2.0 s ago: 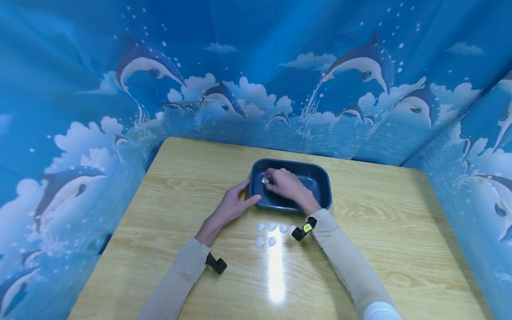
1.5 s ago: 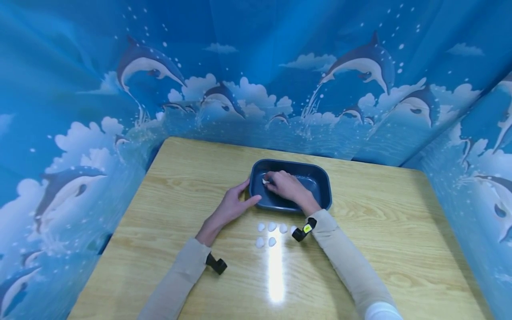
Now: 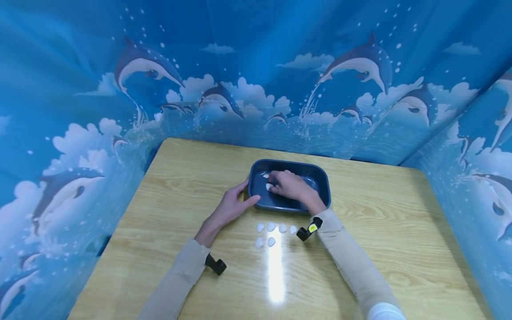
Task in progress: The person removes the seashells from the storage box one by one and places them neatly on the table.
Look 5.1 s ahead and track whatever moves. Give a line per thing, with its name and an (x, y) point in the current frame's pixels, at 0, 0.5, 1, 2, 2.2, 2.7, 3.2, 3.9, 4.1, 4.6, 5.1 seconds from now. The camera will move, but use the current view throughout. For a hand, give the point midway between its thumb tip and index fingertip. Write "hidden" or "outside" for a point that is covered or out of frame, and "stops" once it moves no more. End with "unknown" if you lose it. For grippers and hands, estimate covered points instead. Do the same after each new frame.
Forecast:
large white seashell: (269, 187) (271, 189) (271, 192) (277, 192) (279, 192) (281, 203) (282, 218) (281, 230) (282, 236) (283, 242) (283, 243)
right hand: (268, 185) (269, 190) (270, 193) (276, 194) (279, 194) (282, 206) (282, 221) (282, 232) (282, 239) (282, 244) (283, 236)

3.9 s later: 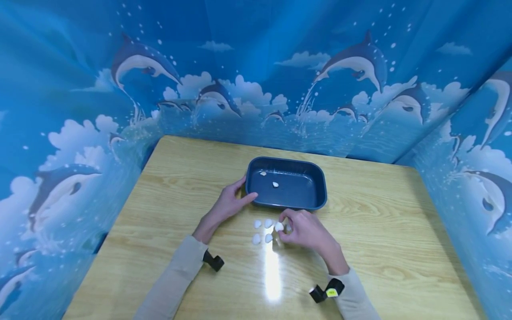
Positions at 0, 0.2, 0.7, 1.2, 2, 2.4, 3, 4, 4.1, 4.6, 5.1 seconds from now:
large white seashell: (278, 227) (279, 233) (280, 239) stops
right hand: (279, 229) (279, 235) (279, 240) (280, 233) (280, 186) (274, 186) stops

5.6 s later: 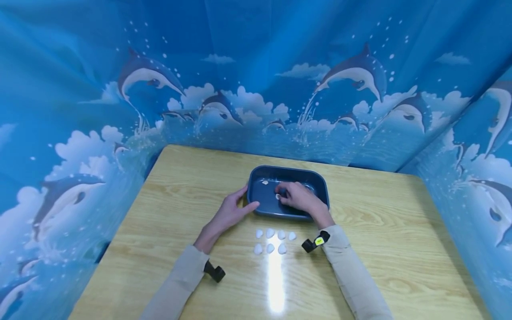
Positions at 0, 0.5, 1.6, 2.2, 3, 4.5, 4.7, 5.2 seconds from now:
small white and dark seashell: (278, 196) (279, 196) (280, 198) (282, 199) (291, 198) (304, 227) (304, 233) (303, 236)
right hand: (276, 197) (277, 197) (279, 199) (281, 199) (292, 200) (305, 231) (305, 235) (305, 239)

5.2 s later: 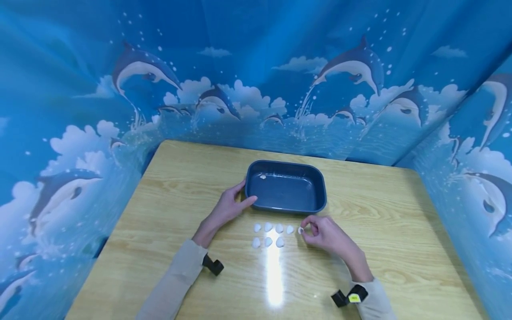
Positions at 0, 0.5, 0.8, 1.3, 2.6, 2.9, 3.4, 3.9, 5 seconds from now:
right hand: (302, 233) (302, 232) (302, 233) (302, 233) (297, 202) (292, 193) (282, 185) (274, 178) (263, 184)

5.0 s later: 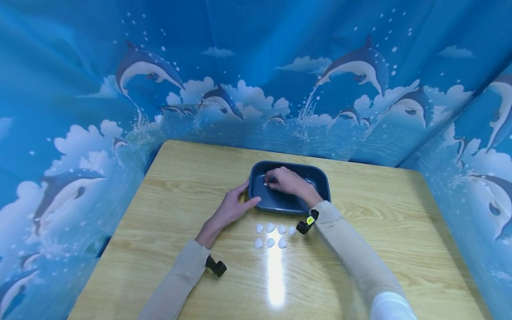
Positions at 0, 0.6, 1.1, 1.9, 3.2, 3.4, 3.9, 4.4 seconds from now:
small white seashell: (266, 184) (271, 191) (272, 191) (272, 193) (278, 195) (282, 194) (291, 199) (300, 207)
right hand: (265, 184) (270, 191) (271, 191) (270, 193) (277, 196) (281, 196) (291, 200) (300, 209)

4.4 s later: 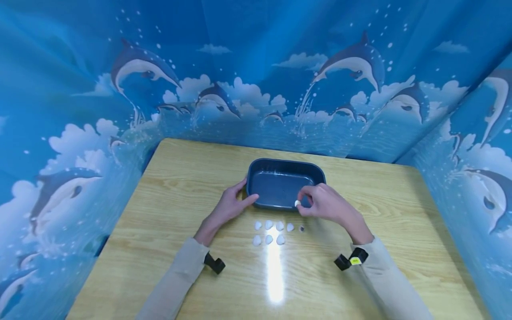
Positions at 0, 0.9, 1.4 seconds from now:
small white seashell: (297, 204) (309, 227) (309, 229)
right hand: (298, 206) (311, 230) (311, 231)

